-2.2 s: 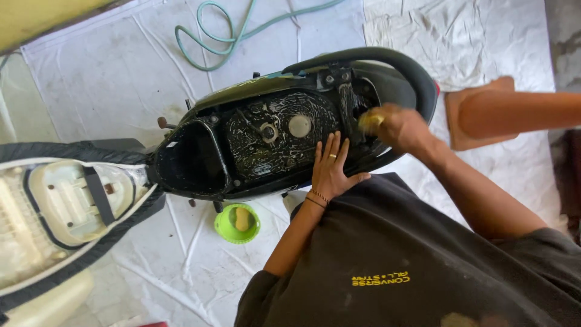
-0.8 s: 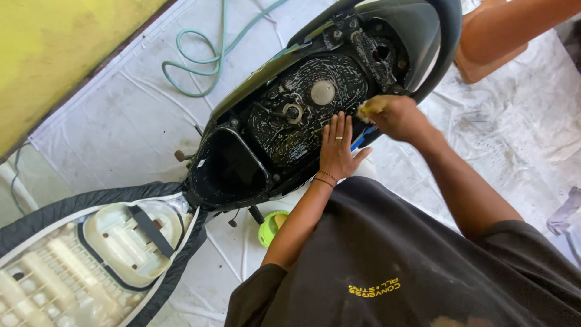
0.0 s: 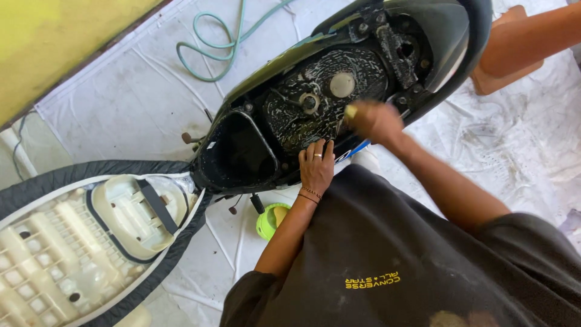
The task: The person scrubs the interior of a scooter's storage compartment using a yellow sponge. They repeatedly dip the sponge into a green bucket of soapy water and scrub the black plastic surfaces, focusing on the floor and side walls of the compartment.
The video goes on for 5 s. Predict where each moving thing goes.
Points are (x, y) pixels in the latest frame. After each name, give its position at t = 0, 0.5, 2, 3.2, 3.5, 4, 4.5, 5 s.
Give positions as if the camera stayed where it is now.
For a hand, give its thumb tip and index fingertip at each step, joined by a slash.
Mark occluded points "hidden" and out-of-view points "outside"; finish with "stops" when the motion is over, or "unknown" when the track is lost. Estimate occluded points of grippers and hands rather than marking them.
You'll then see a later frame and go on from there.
yellow-handled scrub brush: (350, 114) (341, 125) (360, 95) (302, 59) (286, 58) (276, 98) (343, 80) (331, 99)
left hand: (332, 152)/(332, 141) (333, 149)/(328, 145) (338, 147)/(323, 132) (369, 98)/(338, 102) (364, 97)/(334, 101) (348, 96)/(319, 113) (328, 106)/(303, 118) (312, 126)/(290, 126)
right hand: (363, 108)/(356, 104) (346, 127)/(343, 120) (358, 94)/(361, 89) (309, 69)/(305, 61) (298, 66)/(296, 61) (279, 94)/(275, 92) (346, 78)/(339, 74) (331, 96)/(322, 96)

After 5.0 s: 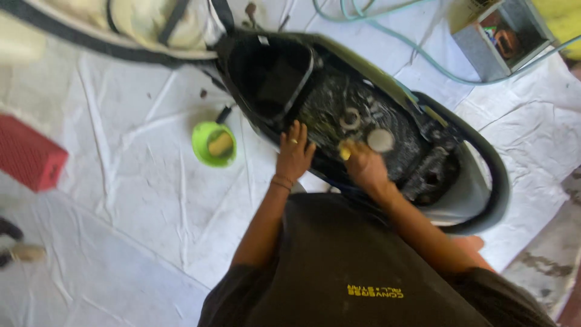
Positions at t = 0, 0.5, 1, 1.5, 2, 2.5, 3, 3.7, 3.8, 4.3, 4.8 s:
yellow-handled scrub brush: (346, 151) (328, 156) (291, 144) (333, 85) (328, 101) (323, 92) (360, 105) (394, 133) (389, 131) (395, 139) (383, 166)
left hand: (315, 144)/(305, 124) (302, 162)/(304, 139) (288, 156)/(288, 136) (293, 150)/(300, 127) (301, 153)/(313, 128) (310, 155)/(310, 128) (351, 160)/(345, 130) (367, 160)/(355, 134) (368, 158)/(356, 133) (368, 160)/(359, 134) (363, 164)/(360, 135)
right hand: (348, 150)/(344, 142) (335, 161)/(327, 148) (298, 142)/(295, 137) (329, 86)/(329, 80) (324, 102)/(325, 99) (323, 94)/(322, 87) (355, 111)/(356, 104) (388, 134)/(388, 131) (383, 131)/(383, 126) (390, 144)/(391, 133) (380, 167)/(384, 167)

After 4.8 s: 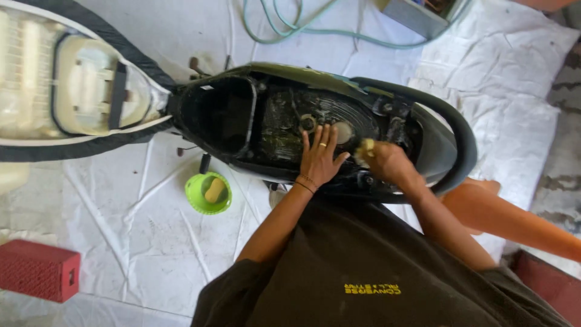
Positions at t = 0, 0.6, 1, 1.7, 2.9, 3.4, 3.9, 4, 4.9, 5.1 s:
yellow-handled scrub brush: (366, 150) (275, 112) (241, 134) (242, 117) (234, 117) (234, 120) (184, 130) (193, 129) (221, 131) (242, 122)
left hand: (348, 156)/(334, 130) (279, 155)/(260, 142) (253, 166)/(241, 149) (244, 171)/(232, 151) (224, 169)/(211, 150) (223, 168)/(209, 150) (224, 169)/(211, 151) stops
right hand: (364, 152)/(367, 150) (272, 116)/(271, 111) (246, 134)/(250, 133) (255, 122)/(255, 118) (224, 114)/(230, 116) (224, 113)/(232, 115) (175, 127)/(175, 125) (189, 127)/(187, 122) (223, 131)/(225, 128) (240, 121)/(244, 118)

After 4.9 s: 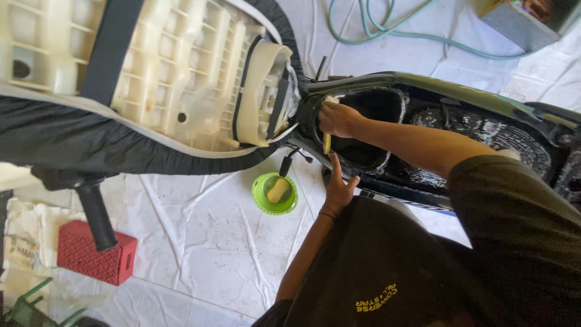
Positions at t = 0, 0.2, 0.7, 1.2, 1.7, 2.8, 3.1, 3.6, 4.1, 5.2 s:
yellow-handled scrub brush: (328, 127) (354, 120) (346, 121) (359, 113) (361, 121) (397, 167) (404, 98) (320, 131) (307, 110) (311, 99)
left hand: (357, 177)/(334, 152) (357, 178)/(334, 152) (358, 182)/(336, 154) (357, 183)/(335, 154) (354, 184)/(336, 154) (379, 170)/(369, 146) (366, 171)/(345, 146) (334, 163)/(317, 154) (331, 168)/(317, 146) (329, 173)/(322, 148)
right hand: (331, 127)/(332, 125) (353, 119)/(356, 116) (351, 121)/(354, 114) (363, 115)/(368, 117) (367, 120)/(371, 126) (398, 164)/(392, 159) (401, 108)/(399, 102) (326, 137)/(321, 134) (309, 120)/(306, 113) (323, 107)/(322, 104)

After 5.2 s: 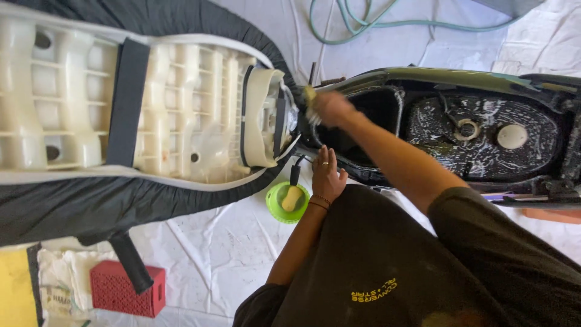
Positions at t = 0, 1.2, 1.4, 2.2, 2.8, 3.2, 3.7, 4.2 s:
yellow-handled scrub brush: (311, 103) (423, 100) (423, 104) (379, 164) (293, 135) (312, 91) (302, 89) (386, 121)
left hand: (343, 172)/(332, 149) (352, 116)/(345, 94) (344, 116)/(334, 95) (330, 150)/(316, 129) (295, 160)/(295, 144) (308, 162)/(303, 144) (311, 159)/(301, 140) (312, 156)/(298, 134)
right hand: (325, 108)/(323, 105) (409, 102)/(410, 108) (404, 106)/(410, 115) (373, 167)/(370, 158) (305, 137)/(299, 135) (320, 101)/(318, 98) (311, 93)/(307, 95) (378, 119)/(383, 122)

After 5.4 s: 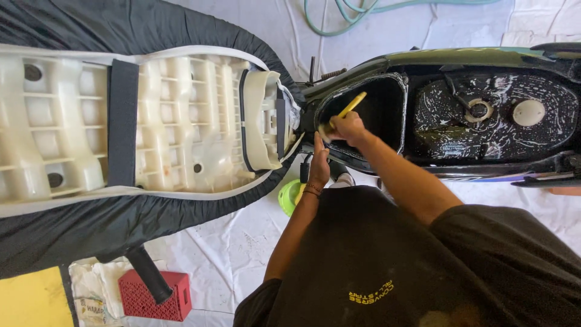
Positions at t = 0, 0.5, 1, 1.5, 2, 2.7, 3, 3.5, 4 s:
yellow-handled scrub brush: (344, 113) (354, 127) (356, 131) (357, 104) (347, 104) (357, 107) (398, 128) (402, 88) (407, 107)
left hand: (327, 149)/(318, 131) (331, 152)/(322, 131) (354, 169)/(355, 148) (354, 171)/(355, 150) (354, 171)/(354, 150) (359, 178)/(370, 155) (362, 174)/(369, 151) (392, 164)/(395, 139) (408, 146)/(396, 125)
right hand: (333, 122)/(338, 124) (355, 138)/(358, 138) (368, 125)/(371, 128) (368, 98)/(370, 99) (358, 100)/(363, 99) (367, 107)/(366, 114) (400, 141)/(396, 140) (406, 92)/(399, 89) (412, 114)/(409, 110)

